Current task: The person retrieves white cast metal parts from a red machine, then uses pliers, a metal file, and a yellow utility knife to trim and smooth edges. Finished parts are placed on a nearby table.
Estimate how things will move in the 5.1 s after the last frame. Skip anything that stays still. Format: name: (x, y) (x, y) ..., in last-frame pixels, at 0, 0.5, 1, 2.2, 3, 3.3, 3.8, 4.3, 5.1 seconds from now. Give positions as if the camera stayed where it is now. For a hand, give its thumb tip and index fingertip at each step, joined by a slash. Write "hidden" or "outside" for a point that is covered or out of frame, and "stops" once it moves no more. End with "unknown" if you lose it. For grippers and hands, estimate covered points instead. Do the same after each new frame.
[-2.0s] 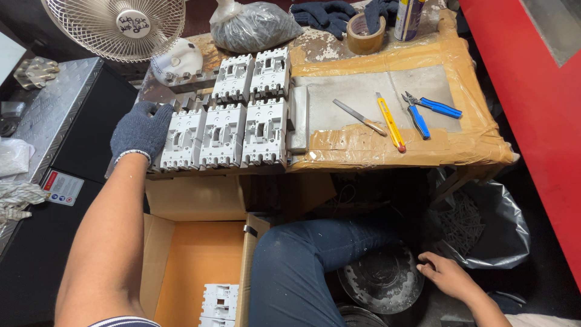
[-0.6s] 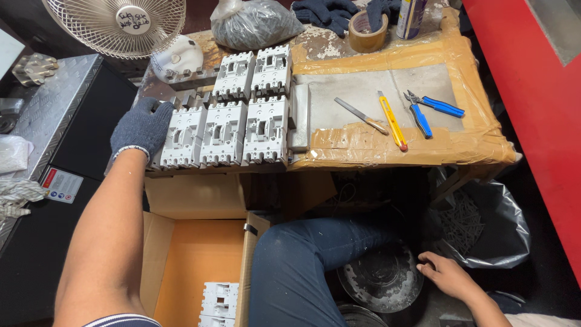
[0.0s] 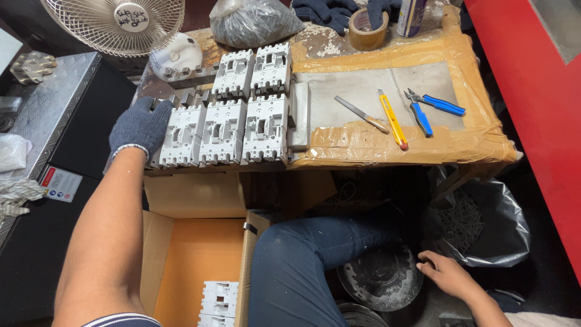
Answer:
left hand: (169, 105)/(156, 105) (169, 105)/(162, 105) (169, 105)/(159, 106) (169, 105)/(163, 107) (165, 105)/(167, 103) (167, 104)/(155, 103) (169, 105)/(162, 106) stops

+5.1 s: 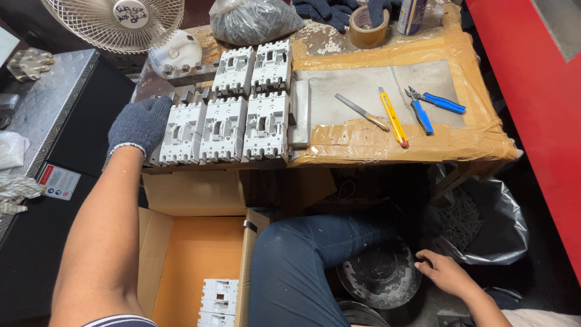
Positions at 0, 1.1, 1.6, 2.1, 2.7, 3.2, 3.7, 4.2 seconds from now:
left hand: (166, 102)/(165, 104) (168, 103)/(162, 103) (169, 101)/(157, 103) (169, 100)/(157, 102) (169, 101)/(161, 104) (171, 103)/(155, 106) (169, 102)/(161, 103) (169, 103)/(157, 93)

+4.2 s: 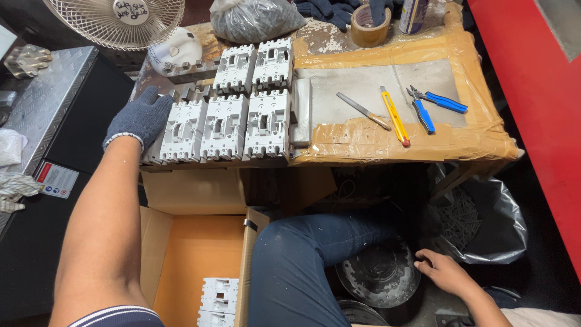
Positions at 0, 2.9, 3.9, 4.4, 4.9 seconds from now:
red sliding machine door with windows: (543, 89) outside outside outside outside
left hand: (169, 100)/(157, 91) (354, 118)/(350, 63) outside outside outside
right hand: (413, 263)/(416, 256) outside unknown

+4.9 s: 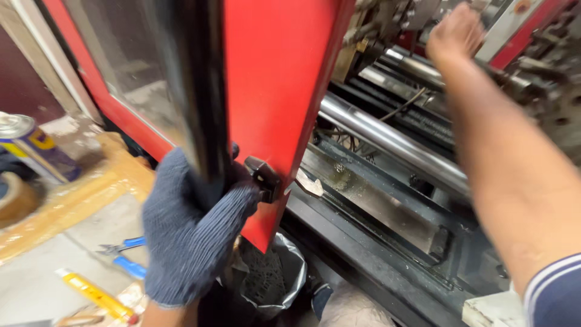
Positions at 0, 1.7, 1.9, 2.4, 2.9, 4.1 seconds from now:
blue-handled cutting pliers: (125, 254) (125, 254) (125, 254) (125, 254) (192, 253) outside
red sliding machine door with windows: (209, 82) (360, 258) stops
left hand: (244, 192)/(221, 158) outside/(376, 316) (289, 310)/(267, 265) outside outside outside

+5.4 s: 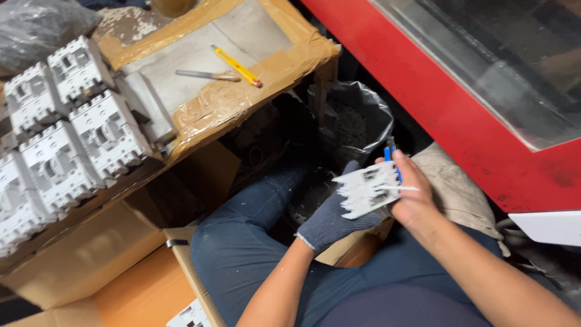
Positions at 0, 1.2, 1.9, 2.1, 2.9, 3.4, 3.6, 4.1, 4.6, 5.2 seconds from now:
blue-handled cutting pliers: (392, 159) (355, 202) (356, 208) (362, 207) (336, 82) (250, 34) stops
flat metal file: (208, 75) (208, 75) (208, 75) (208, 75) (208, 75) (208, 75) (206, 70) (264, 93) (301, 126) (240, 107)
white molded housing part: (368, 189) (310, 176) (323, 179) (324, 178) (324, 161) (319, 153) (318, 153) (298, 162) (219, 80) (214, 80)
left hand: (370, 215)/(353, 165) (310, 179)/(314, 163) (337, 192)/(321, 154) (330, 189)/(328, 163) (327, 169)/(312, 138) (327, 167)/(309, 139) (326, 165)/(309, 138) (306, 166)/(298, 160) (228, 79)/(223, 62) (224, 81)/(221, 67)
right hand: (396, 156)/(387, 158) (353, 218)/(352, 190) (349, 217)/(343, 193) (361, 219)/(349, 197) (328, 94)/(333, 74) (242, 49)/(242, 32) (227, 69)/(223, 53) (280, 109)/(277, 101) (307, 126)/(301, 137) (241, 106)/(243, 118)

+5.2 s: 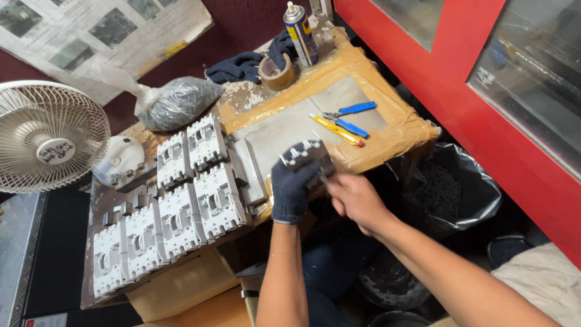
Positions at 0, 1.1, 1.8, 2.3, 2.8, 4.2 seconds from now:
flat metal file: (327, 183) (455, 197) (414, 213) (337, 191) (325, 177) (303, 160)
white molded housing part: (308, 162) (423, 248) (311, 161) (313, 162) (306, 155) (395, 263)
left hand: (317, 165)/(316, 149) (418, 300)/(401, 228) (317, 162)/(309, 136) (319, 172)/(311, 143) (312, 162)/(305, 140) (405, 276)/(395, 262)
right hand: (329, 182)/(329, 194) (459, 199)/(445, 203) (425, 208)/(413, 220) (341, 191)/(339, 204) (326, 179)/(325, 192) (323, 149)/(320, 136)

